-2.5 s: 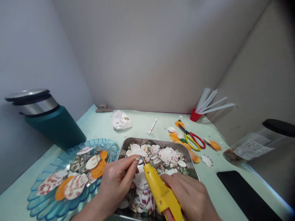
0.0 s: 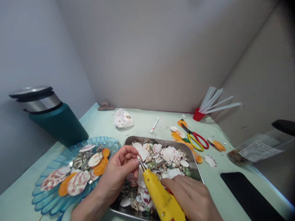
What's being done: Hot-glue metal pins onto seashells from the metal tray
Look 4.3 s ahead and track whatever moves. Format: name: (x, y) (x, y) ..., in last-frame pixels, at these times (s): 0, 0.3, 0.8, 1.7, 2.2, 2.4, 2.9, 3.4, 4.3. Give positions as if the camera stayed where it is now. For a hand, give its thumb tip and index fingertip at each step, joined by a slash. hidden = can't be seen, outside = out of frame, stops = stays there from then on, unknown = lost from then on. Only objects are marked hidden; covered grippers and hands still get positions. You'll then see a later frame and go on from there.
yellow hot glue gun: (160, 198) (160, 197) (160, 198) (160, 198) (165, 190) (167, 187) (164, 203) stops
small metal pin: (139, 159) (140, 160) (139, 159) (138, 158) (136, 155) (134, 155) (134, 156) (133, 158) (136, 162)
left hand: (141, 158)/(137, 155) (144, 162)/(137, 157) (141, 159)/(135, 154) (141, 157)/(134, 153) (136, 153)/(128, 147) (134, 152)/(126, 146) (134, 154)/(126, 147) (133, 154)/(125, 147) (139, 160)/(132, 152)
right hand: (168, 217)/(162, 185) (168, 219)/(162, 185) (168, 217)/(163, 186) (168, 216)/(162, 186) (177, 194)/(169, 188) (184, 197)/(173, 186) (160, 172)/(163, 171) (143, 160)/(145, 155) (153, 167)/(146, 165)

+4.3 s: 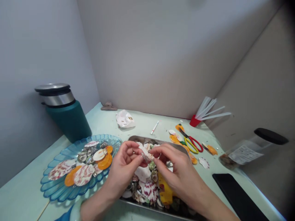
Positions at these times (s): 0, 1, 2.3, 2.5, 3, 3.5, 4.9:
small metal pin: (142, 155) (143, 157) (147, 154) (146, 157) (147, 155) (148, 156) (148, 158)
left hand: (145, 154)/(138, 147) (142, 156)/(138, 150) (145, 158)/(140, 150) (148, 162)/(141, 149) (146, 157)/(141, 147) stops
right hand: (157, 159)/(151, 158) (154, 164)/(148, 158) (152, 158)/(148, 152) (152, 159)/(149, 153) (159, 156)/(155, 151) (157, 158)/(150, 158) (158, 158)/(151, 163)

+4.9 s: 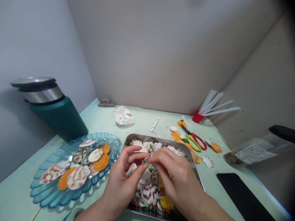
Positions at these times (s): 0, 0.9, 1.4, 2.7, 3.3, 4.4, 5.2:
left hand: (144, 162)/(139, 150) (148, 161)/(141, 148) (147, 161)/(142, 149) (149, 162)/(143, 152) (149, 167)/(143, 154) stops
right hand: (157, 162)/(150, 167) (158, 160)/(148, 160) (157, 162)/(145, 158) (156, 161)/(149, 163) (154, 164)/(149, 167) (158, 163)/(148, 153) (156, 165)/(143, 160)

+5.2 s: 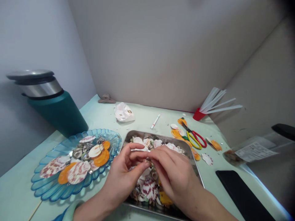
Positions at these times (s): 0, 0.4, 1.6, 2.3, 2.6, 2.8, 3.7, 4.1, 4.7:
yellow hot glue gun: (165, 197) (165, 197) (168, 186) (186, 158) (190, 160) (194, 161) stops
small metal pin: hidden hidden (145, 155) (139, 147) hidden hidden hidden hidden hidden
small white speckled seashell: (148, 160) (148, 160) (145, 153) (138, 145) (127, 140) (99, 147) hidden hidden hidden
dark gray round seashell: hidden hidden hidden (125, 179) (125, 179) (125, 179) (125, 179) (120, 169) (111, 152)
left hand: (149, 162)/(142, 149) (149, 161)/(142, 149) (147, 156)/(140, 145) (141, 147)/(134, 138) (127, 143)/(122, 131) (100, 146)/(97, 134) (119, 162)/(121, 149) (128, 180)/(139, 162) (117, 155)/(120, 137)
right hand: (157, 162)/(144, 156) (156, 162)/(142, 156) (164, 158)/(168, 166) (195, 174)/(188, 183) unknown

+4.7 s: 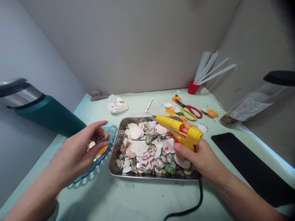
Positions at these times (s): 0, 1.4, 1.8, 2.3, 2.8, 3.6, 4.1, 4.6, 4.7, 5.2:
purple-striped scallop shell: (147, 161) (147, 161) (147, 161) (147, 161) (147, 161) (147, 161) (142, 145) (137, 137) stops
large white scallop shell: (139, 148) (141, 145) (143, 151) (143, 151) (143, 151) (146, 145) (148, 141) (145, 135) stops
left hand: (107, 140)/(108, 125) (128, 151)/(138, 137) (131, 145)/(137, 134) (126, 132)/(131, 121) (123, 147)/(132, 136) (132, 161)/(150, 145) (137, 145)/(145, 135) unknown

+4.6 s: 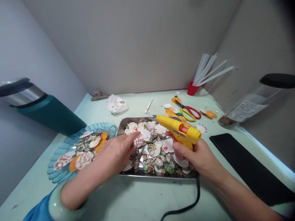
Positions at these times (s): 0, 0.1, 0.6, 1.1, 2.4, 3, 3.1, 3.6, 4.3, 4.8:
yellow hot glue gun: (179, 130) (179, 130) (178, 131) (178, 131) (177, 128) (161, 130) (163, 130) (163, 133) (161, 135) (168, 152)
small metal pin: hidden hidden hidden hidden (145, 151) (146, 148) (146, 147) (145, 150) (143, 151) (128, 137)
right hand: (172, 142)/(168, 137) (172, 142)/(167, 136) (172, 142)/(168, 137) (172, 142)/(168, 137) (166, 140)/(165, 136) (149, 143)/(149, 137) (149, 143)/(150, 138) (151, 146)/(152, 144) (150, 148)/(152, 148) (156, 160)/(158, 159)

